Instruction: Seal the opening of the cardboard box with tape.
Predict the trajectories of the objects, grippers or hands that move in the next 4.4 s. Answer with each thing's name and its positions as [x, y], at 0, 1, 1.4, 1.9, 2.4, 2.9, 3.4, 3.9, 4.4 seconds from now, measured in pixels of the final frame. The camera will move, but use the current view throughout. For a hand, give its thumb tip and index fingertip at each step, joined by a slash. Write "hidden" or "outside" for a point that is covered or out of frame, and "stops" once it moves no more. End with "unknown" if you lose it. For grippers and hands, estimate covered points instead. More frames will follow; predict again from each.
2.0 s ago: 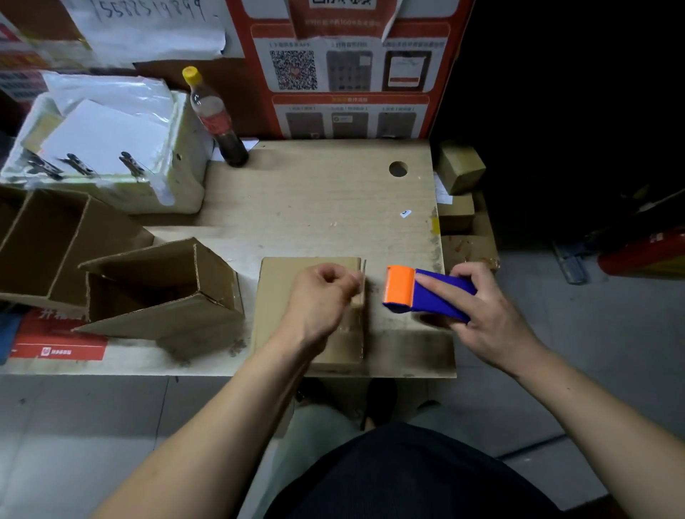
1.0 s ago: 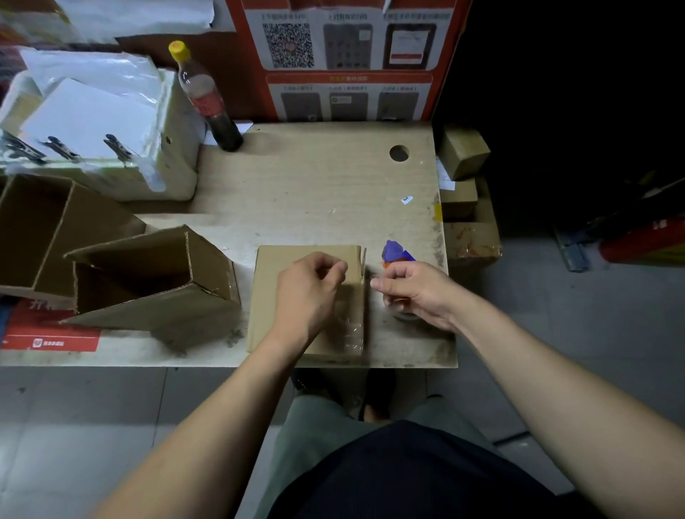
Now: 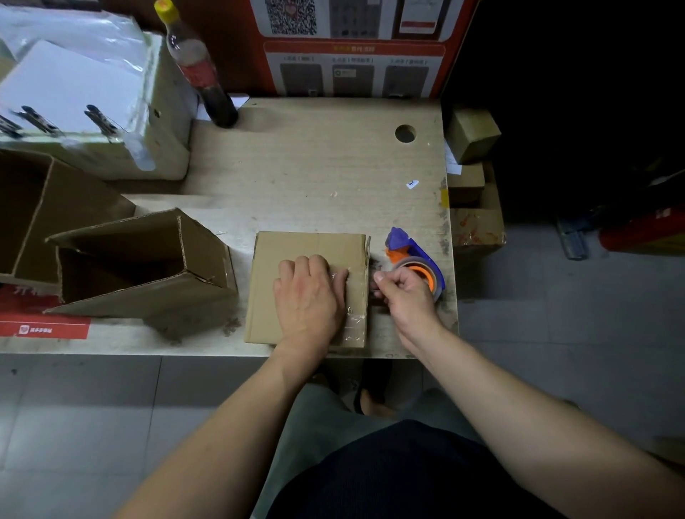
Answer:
blue and orange tape dispenser: [415, 268] [415, 268] [415, 268] [415, 268] [415, 283] [448, 281] [468, 271] [439, 292] [433, 293]
left hand: [340, 269]/[319, 277] [327, 269]/[309, 270] [325, 265]/[314, 267] [330, 278]/[313, 269] [346, 268]/[330, 251] [402, 253]/[399, 265] [361, 239]/[368, 248] [389, 231]/[390, 241] [346, 247]/[351, 260]
right hand: [378, 277]/[377, 283] [354, 277]/[370, 307] [351, 260]/[371, 284] [369, 272]/[373, 287] [425, 288]/[434, 269] [456, 298]/[443, 241] [469, 292]/[461, 238] [437, 287]/[424, 254] [383, 250]/[368, 255]

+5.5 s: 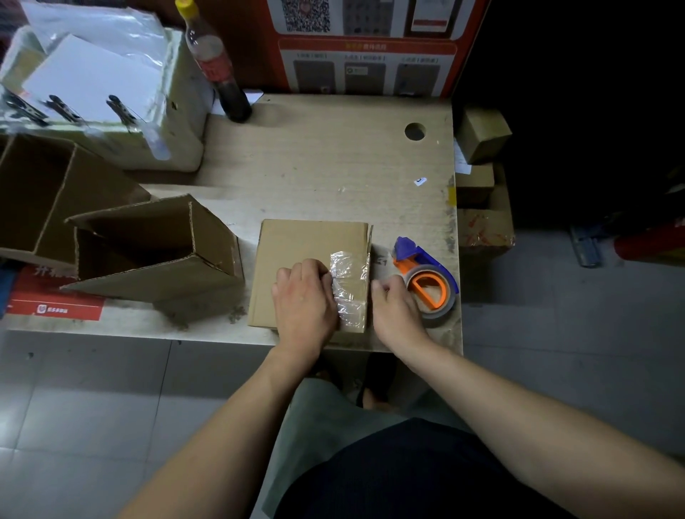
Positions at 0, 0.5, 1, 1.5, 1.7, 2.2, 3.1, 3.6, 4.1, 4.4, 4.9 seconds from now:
blue and orange tape dispenser: [426, 279] [426, 279] [426, 279] [410, 269] [420, 280] [439, 280] [441, 274] [424, 285] [419, 288] stops
small brown cardboard box: [311, 276] [313, 274] [311, 268] [312, 258] stops
left hand: [326, 274]/[322, 278] [345, 268]/[322, 278] [341, 276]/[321, 275] [345, 266]/[327, 262] [346, 266]/[327, 260] [379, 232]/[391, 260] [351, 240]/[353, 255] [368, 238]/[362, 252] [342, 257]/[344, 269] [360, 248]/[362, 259] [342, 253]/[347, 265]
right hand: [376, 279]/[376, 288] [357, 276]/[370, 304] [363, 260]/[372, 280] [413, 267]/[422, 257] [431, 289]/[441, 273] [451, 301]/[435, 240] [472, 282]/[440, 245] [429, 286]/[426, 256] [380, 280]/[385, 280] [402, 241]/[394, 254] [381, 267]/[381, 259]

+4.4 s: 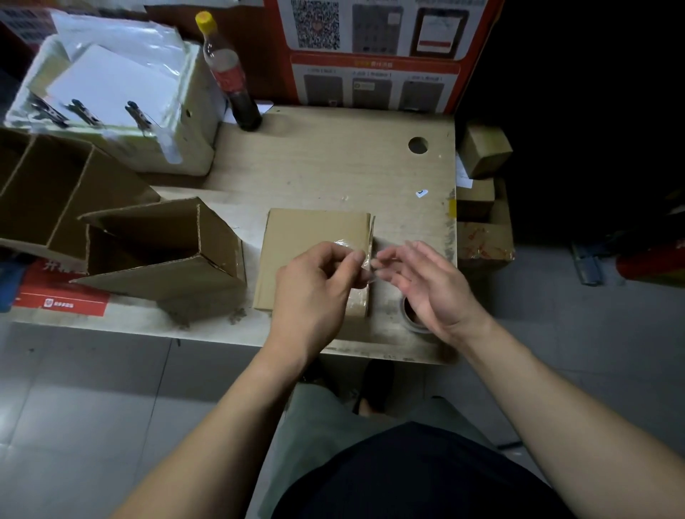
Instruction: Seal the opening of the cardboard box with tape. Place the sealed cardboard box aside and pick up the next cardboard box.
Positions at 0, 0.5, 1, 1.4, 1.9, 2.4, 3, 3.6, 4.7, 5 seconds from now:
small brown cardboard box: [315, 263] [315, 263] [315, 263] [314, 263] [312, 264] [311, 264] [313, 267] [315, 196] [333, 176] [317, 180]
left hand: [359, 253]/[360, 264] [341, 258]/[346, 270] [348, 280]/[335, 295] [340, 282]/[317, 290] [333, 277]/[318, 287] [317, 273]/[314, 277] [265, 290]/[254, 293] [288, 254]/[249, 211] [282, 222]/[278, 188] [292, 241]/[286, 205]
right hand: [400, 249]/[392, 261] [379, 273]/[379, 266] [381, 282]/[376, 292] [373, 289]/[371, 296] [354, 290]/[367, 310] [355, 280]/[369, 302] [351, 282]/[366, 295] [385, 261]/[382, 253] [374, 229]/[369, 222] [365, 241]/[372, 203]

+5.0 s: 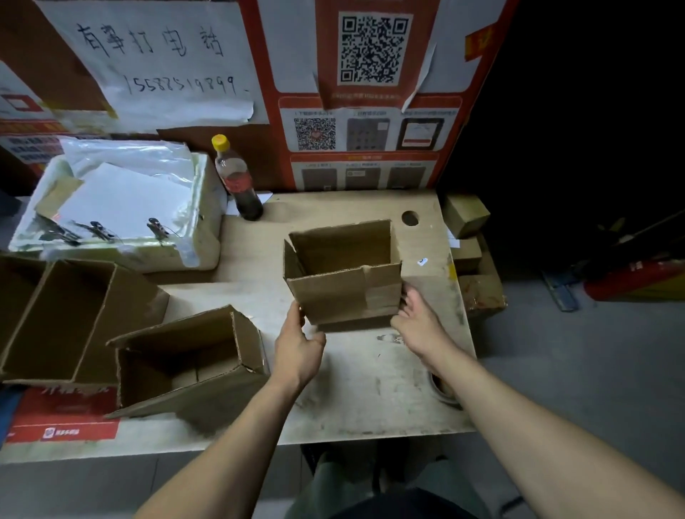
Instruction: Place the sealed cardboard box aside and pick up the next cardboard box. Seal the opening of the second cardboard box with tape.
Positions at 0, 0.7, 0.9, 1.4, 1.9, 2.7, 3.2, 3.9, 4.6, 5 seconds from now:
small brown cardboard box: [344, 274] [361, 181] stops
small brown cardboard box: [189, 364] [189, 364] [189, 364] [189, 364] [189, 364] [314, 340] [320, 362] stops
left hand: [322, 332]/[312, 297] [329, 232]/[322, 198] [331, 225]/[325, 194] [349, 277]/[340, 266] [177, 450]/[157, 442] [258, 347]/[247, 330] [276, 361]/[281, 361] stops
right hand: [392, 323]/[391, 285] [393, 236]/[398, 214] [390, 227]/[402, 204] [374, 274]/[371, 263] [268, 391]/[265, 348] [361, 333]/[358, 328] [364, 368]/[373, 360] [363, 348]/[378, 346] [372, 336]/[373, 337] [375, 312]/[373, 323]

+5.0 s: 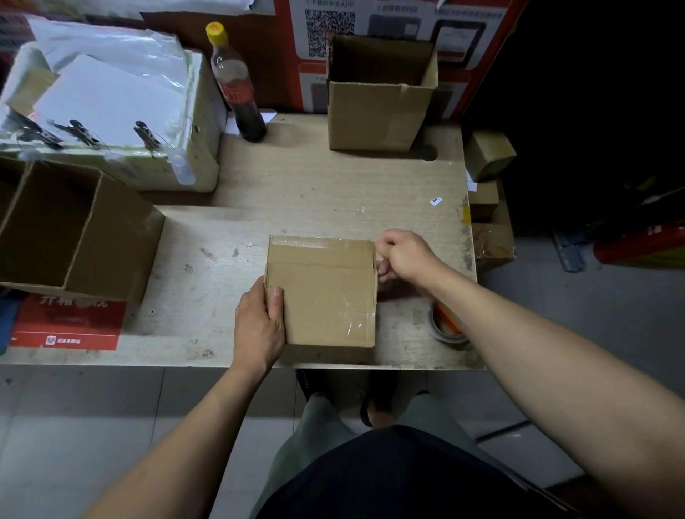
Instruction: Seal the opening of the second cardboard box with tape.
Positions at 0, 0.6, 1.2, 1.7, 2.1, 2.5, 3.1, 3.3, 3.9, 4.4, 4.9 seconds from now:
blue and orange tape dispenser: [448, 319] [448, 319] [448, 319] [448, 319] [448, 319] [448, 319] [448, 319] [448, 319] [420, 290] [429, 293] [453, 296]
left hand: [275, 287]/[280, 287] [275, 285]/[281, 285] [279, 286]/[281, 283] [279, 285]/[281, 283] [281, 288]/[273, 272] [271, 294]/[267, 269] [288, 288]/[274, 269] [287, 288]/[274, 268] [288, 286]/[267, 271] [392, 274]/[389, 282] [354, 256]/[352, 267]
right hand: [382, 246]/[379, 257] [366, 282]/[372, 293] [365, 299]/[379, 315] [371, 320]/[380, 330] [361, 316]/[373, 292] [362, 316]/[375, 270] [362, 310]/[374, 273] [405, 300]/[403, 270] [417, 296]/[433, 273] [433, 315]/[432, 258] [484, 290]/[453, 263]

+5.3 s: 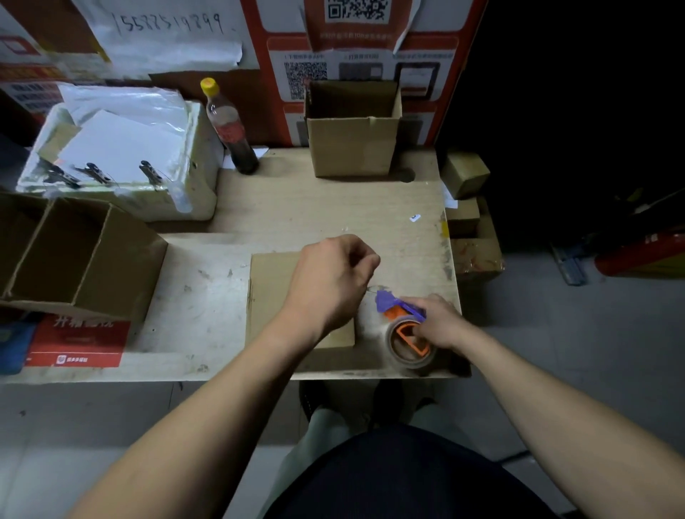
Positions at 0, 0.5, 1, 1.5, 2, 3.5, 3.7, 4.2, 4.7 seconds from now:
small brown cardboard box: [300, 302] [300, 302] [300, 302] [300, 296] [298, 296] [298, 297] [298, 297] [294, 300] [268, 289]
left hand: [372, 252]/[371, 259] [323, 262]/[324, 271] [331, 274]/[321, 281] [333, 279]/[301, 284] [331, 280]/[300, 285] [316, 276]/[303, 282] [328, 272]/[304, 282] [290, 304]/[273, 289] [290, 293]/[256, 278]
right hand: [412, 332]/[400, 303] [370, 286]/[371, 284] [372, 279]/[376, 286] [363, 278]/[373, 289] [355, 276]/[370, 288] [349, 273]/[356, 291] [344, 266]/[355, 286] [336, 287]/[347, 308] [332, 289]/[329, 298]

